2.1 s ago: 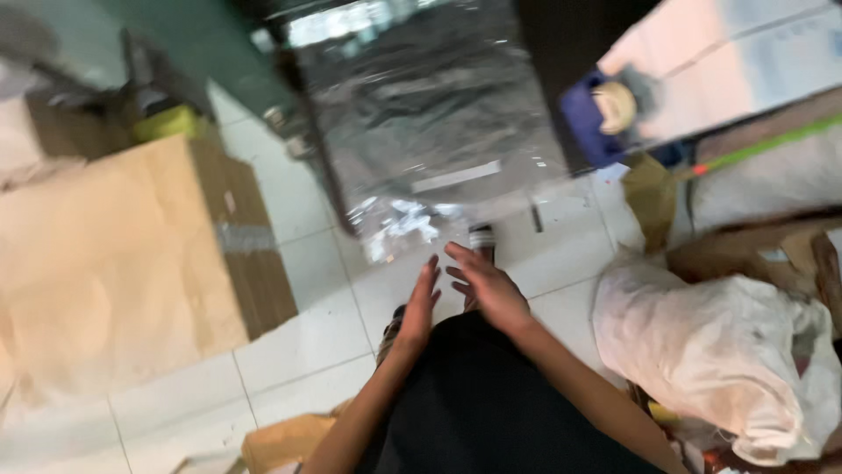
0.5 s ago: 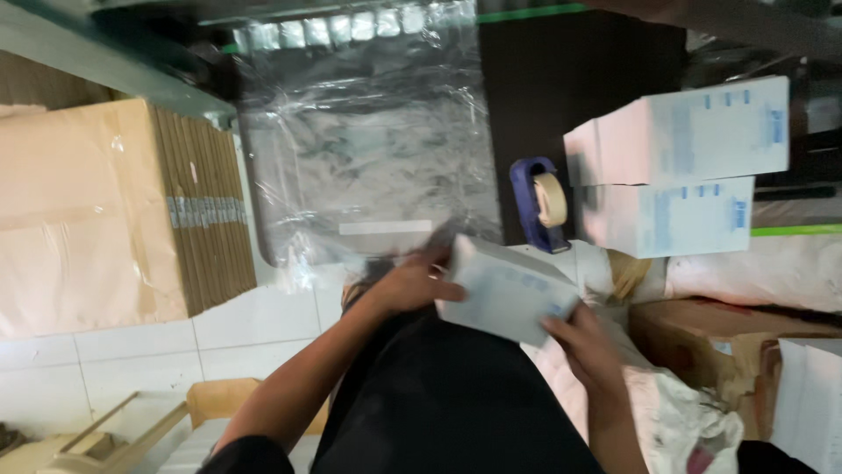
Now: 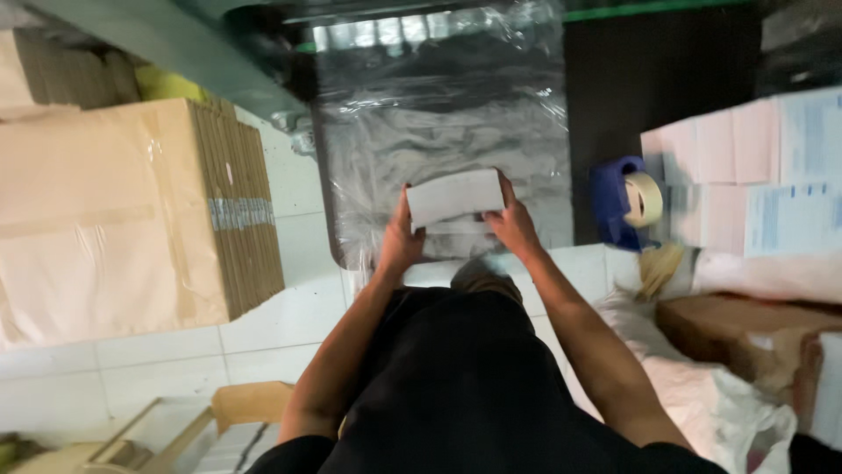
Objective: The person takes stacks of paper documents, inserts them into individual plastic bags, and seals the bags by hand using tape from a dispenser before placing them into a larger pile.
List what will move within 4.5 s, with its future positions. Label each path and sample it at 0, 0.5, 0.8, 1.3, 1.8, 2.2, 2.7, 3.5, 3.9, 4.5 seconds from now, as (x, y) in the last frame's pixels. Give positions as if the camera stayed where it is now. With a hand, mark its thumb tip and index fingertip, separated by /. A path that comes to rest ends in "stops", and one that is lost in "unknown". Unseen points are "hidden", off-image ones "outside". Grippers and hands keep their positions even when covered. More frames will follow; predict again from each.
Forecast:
stack of white and blue printed forms: (455, 199) (450, 195) (431, 156) (430, 154) (437, 173) (429, 170) stops
stack of white and blue printed forms: (792, 220) (792, 220) (792, 220) (792, 220) (792, 220) (792, 220) (792, 220) (792, 220) (805, 216) (729, 278)
left hand: (423, 231)/(405, 186) (419, 207)/(407, 161) (433, 131)/(424, 113) (434, 117)/(427, 108) (426, 147)/(422, 134) (429, 138)/(424, 125) (430, 136)/(423, 124) (766, 234)/(727, 201) (806, 226)/(737, 197) (690, 258)/(674, 223)
right hand: (483, 218)/(497, 174) (477, 222)/(489, 183) (433, 198)/(443, 206) (426, 182)/(435, 194) (447, 199)/(457, 209) (431, 203)/(443, 211) (437, 199)/(448, 210) outside outside/(838, 246) (750, 317)/(744, 290)

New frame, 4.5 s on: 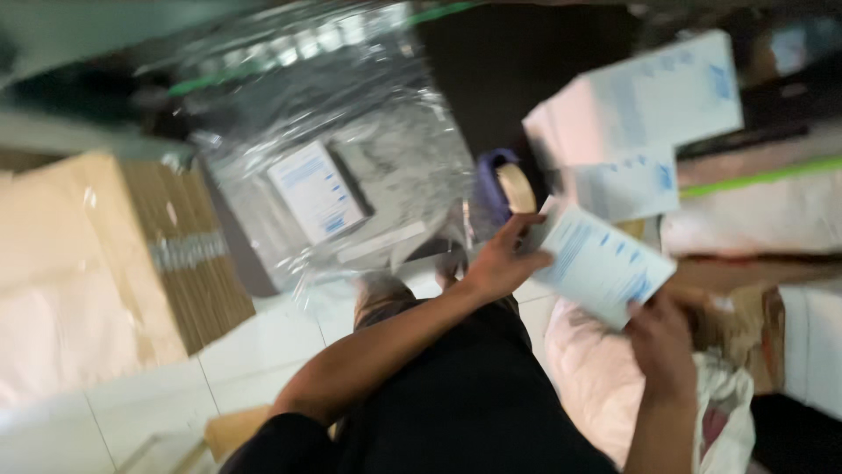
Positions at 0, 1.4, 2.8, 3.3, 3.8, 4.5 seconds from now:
stack of white and blue printed forms: (603, 263) (369, 163) (362, 166) (352, 170) stops
left hand: (544, 253)/(536, 216) (305, 172)/(294, 169) (322, 205)/(295, 184) (323, 205)/(288, 180) (296, 206)/(290, 185) (317, 208)/(289, 175)
right hand: (627, 300)/(627, 271) (376, 192)/(388, 197) (375, 177)/(389, 157) (365, 175)/(378, 153) (391, 160)/(385, 158) (380, 182)/(389, 159)

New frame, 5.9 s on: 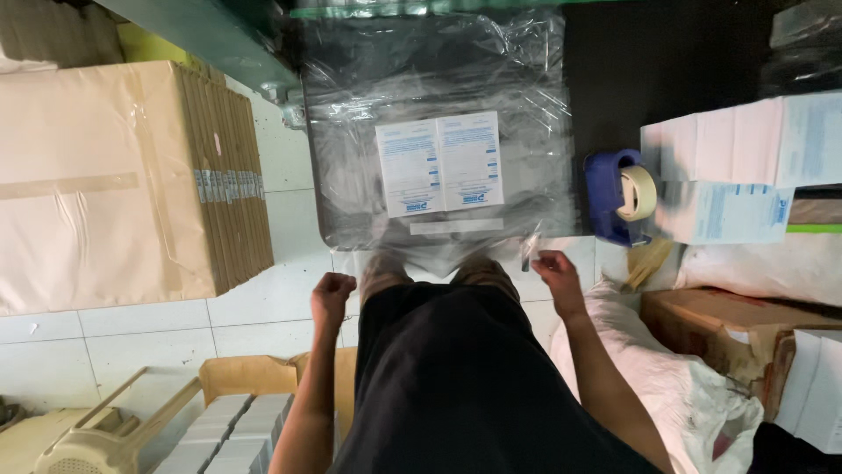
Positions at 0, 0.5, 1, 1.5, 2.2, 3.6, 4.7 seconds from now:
clear plastic wrapping sheet: (439, 158) (438, 170) (440, 155) (434, 151) (437, 155) (442, 151) (439, 140)
left hand: (354, 280)/(348, 281) (390, 292)/(346, 254) (418, 280)/(410, 247) (393, 255)/(391, 256) (388, 179)/(391, 180) (450, 178)/(455, 154) (455, 187)/(461, 155)
right hand: (531, 264)/(544, 252) (563, 253)/(570, 261) (578, 207)/(570, 213) (512, 290)/(522, 262) (464, 196)/(444, 144) (471, 143)/(478, 140) (485, 108)/(491, 78)

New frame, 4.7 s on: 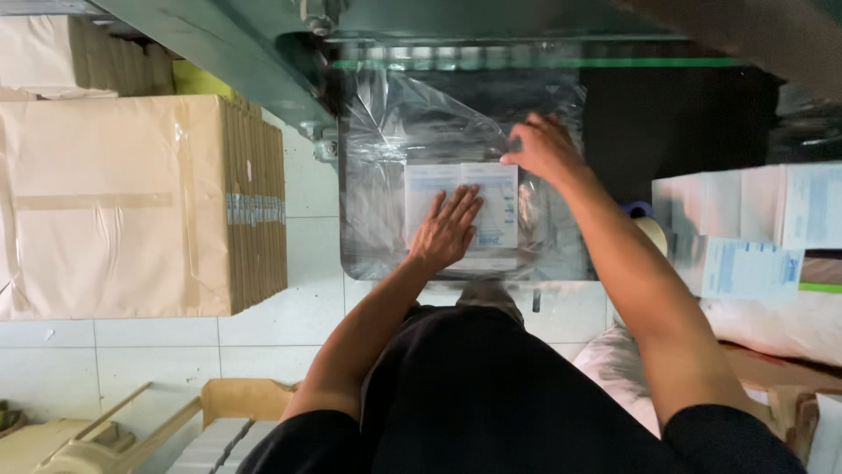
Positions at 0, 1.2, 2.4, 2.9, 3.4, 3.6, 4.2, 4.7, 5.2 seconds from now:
clear plastic wrapping sheet: (460, 184) (460, 184) (463, 200) (459, 207) (459, 209) (459, 209) (466, 212) (464, 210) (460, 209)
left hand: (474, 229)/(481, 200) (475, 231)/(481, 202) (479, 242)/(482, 208) (461, 246)/(474, 215) (400, 208)/(382, 195) (456, 251)/(462, 218) (469, 252)/(477, 238) (470, 249)/(475, 244) (466, 249)/(470, 244)
right hand: (506, 159)/(512, 133) (510, 116)/(509, 105) (493, 226)/(488, 214) (492, 236)/(489, 234) (494, 230)/(493, 229) (483, 243)/(491, 231) (629, 303)/(670, 294) (647, 248)/(643, 250) (625, 277)/(630, 278)

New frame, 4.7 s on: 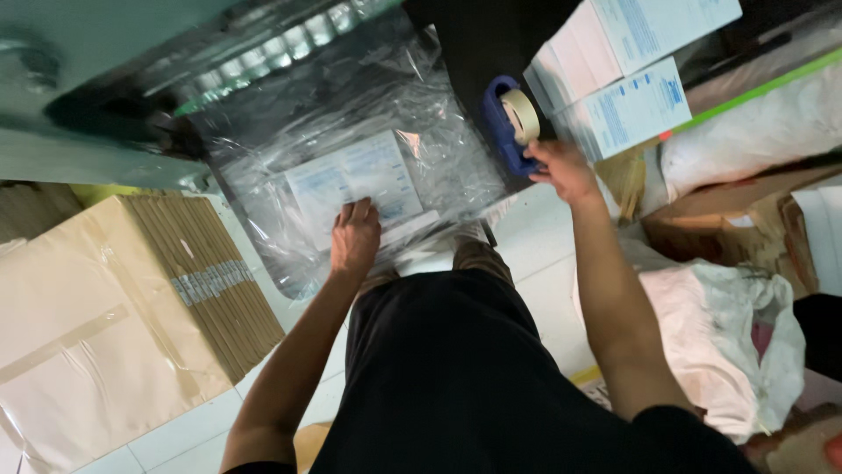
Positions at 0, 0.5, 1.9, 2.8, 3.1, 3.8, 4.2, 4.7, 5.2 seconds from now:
stack of white and blue printed forms: (320, 200) (317, 199) (323, 198) (325, 207) (322, 204) (342, 203) (342, 221) (350, 240) (348, 241)
stack of white and blue printed forms: (380, 180) (380, 180) (380, 180) (380, 180) (379, 183) (399, 181) (378, 170) (339, 182) (333, 190)
clear plastic wrapping sheet: (351, 188) (347, 190) (352, 188) (350, 196) (344, 194) (367, 191) (356, 193) (336, 198) (342, 210)
left hand: (373, 221)/(375, 214) (369, 224)/(370, 217) (344, 239)/(339, 220) (333, 242)/(332, 231) (327, 237)/(327, 235) (358, 164)/(355, 149) (338, 189)/(328, 169) (306, 207)/(304, 212) (295, 119)/(277, 125)
right hand: (532, 139)/(535, 143) (534, 176)/(538, 175) (537, 143)/(540, 140) (471, 223)/(466, 216) (338, 223)/(350, 180) (367, 223)/(374, 232) (359, 220)/(375, 206) (359, 203)/(377, 197) (300, 185)/(311, 155)

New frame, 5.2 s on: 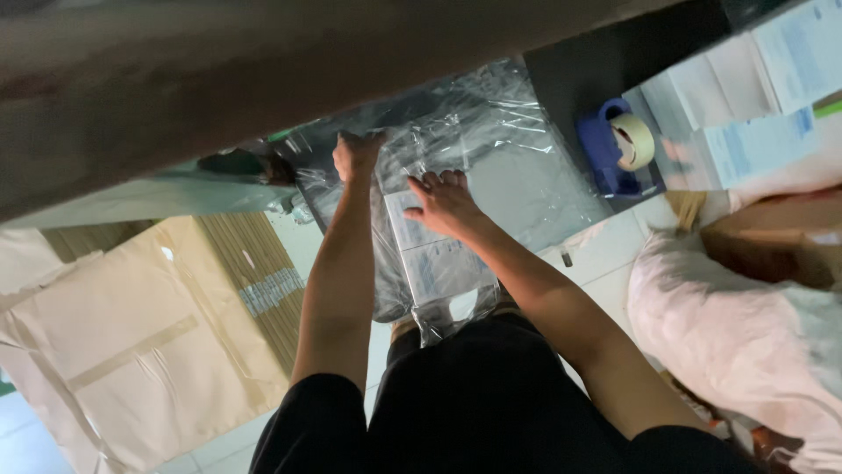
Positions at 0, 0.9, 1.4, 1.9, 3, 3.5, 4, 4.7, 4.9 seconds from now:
clear plastic wrapping sheet: (434, 234) (442, 240) (442, 242) (442, 243) (441, 256) stops
left hand: (386, 143)/(366, 147) (442, 180)/(427, 189) (424, 163)/(422, 159) (429, 149)/(429, 152) (437, 216)/(429, 185) (440, 218)/(441, 198) (447, 242)/(452, 216) (448, 243)/(450, 222) (445, 244)/(446, 224)
right hand: (401, 212)/(410, 182) (451, 156)/(457, 149) (442, 174)/(442, 185) (435, 178)/(435, 186) (442, 216)/(440, 220) (454, 229)/(445, 220) (650, 173)/(657, 171) (635, 200)/(640, 201) (620, 225)/(621, 223)

